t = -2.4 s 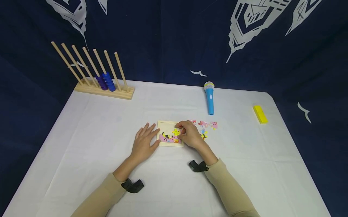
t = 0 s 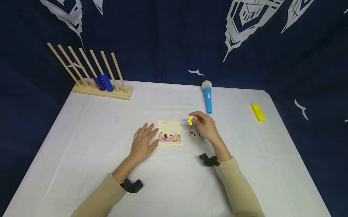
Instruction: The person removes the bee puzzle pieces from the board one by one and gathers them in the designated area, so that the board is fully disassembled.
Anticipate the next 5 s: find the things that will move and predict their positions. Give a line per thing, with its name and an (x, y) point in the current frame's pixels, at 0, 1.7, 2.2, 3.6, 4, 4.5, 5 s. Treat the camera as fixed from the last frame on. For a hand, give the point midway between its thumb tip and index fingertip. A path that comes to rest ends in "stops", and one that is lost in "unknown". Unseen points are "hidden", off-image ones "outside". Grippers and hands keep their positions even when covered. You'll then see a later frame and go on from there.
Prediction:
yellow bee-face puzzle piece: (191, 121) (211, 133) stops
right hand: (195, 118) (219, 132) (216, 127) (165, 136) stops

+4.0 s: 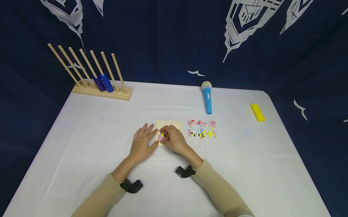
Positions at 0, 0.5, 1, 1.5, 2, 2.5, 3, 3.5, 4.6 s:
pink corner puzzle piece with bee tail: (162, 137) (161, 136) (162, 136) (169, 129) (192, 141) (191, 142) (192, 142) (192, 142) hidden
right hand: (165, 137) (165, 137) (164, 136) (172, 128) (195, 138) (195, 140) (197, 142) (196, 141) (173, 136)

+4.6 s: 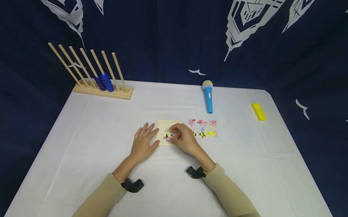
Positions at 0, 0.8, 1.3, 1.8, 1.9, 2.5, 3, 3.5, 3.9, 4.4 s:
pink edge puzzle piece with bee stripes: (169, 137) (169, 137) (169, 137) (170, 137) (170, 137) (169, 138) (182, 135) (204, 142) stops
right hand: (174, 135) (173, 136) (174, 137) (173, 138) (173, 138) (173, 137) (188, 134) (209, 140) stops

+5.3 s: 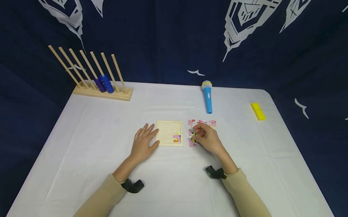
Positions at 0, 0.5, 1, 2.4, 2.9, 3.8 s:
pink corner puzzle piece with orange honey pot: (177, 139) (177, 139) (177, 137) (177, 138) (175, 139) (213, 138)
right hand: (197, 133) (179, 134) (179, 136) (180, 138) (179, 138) (217, 133)

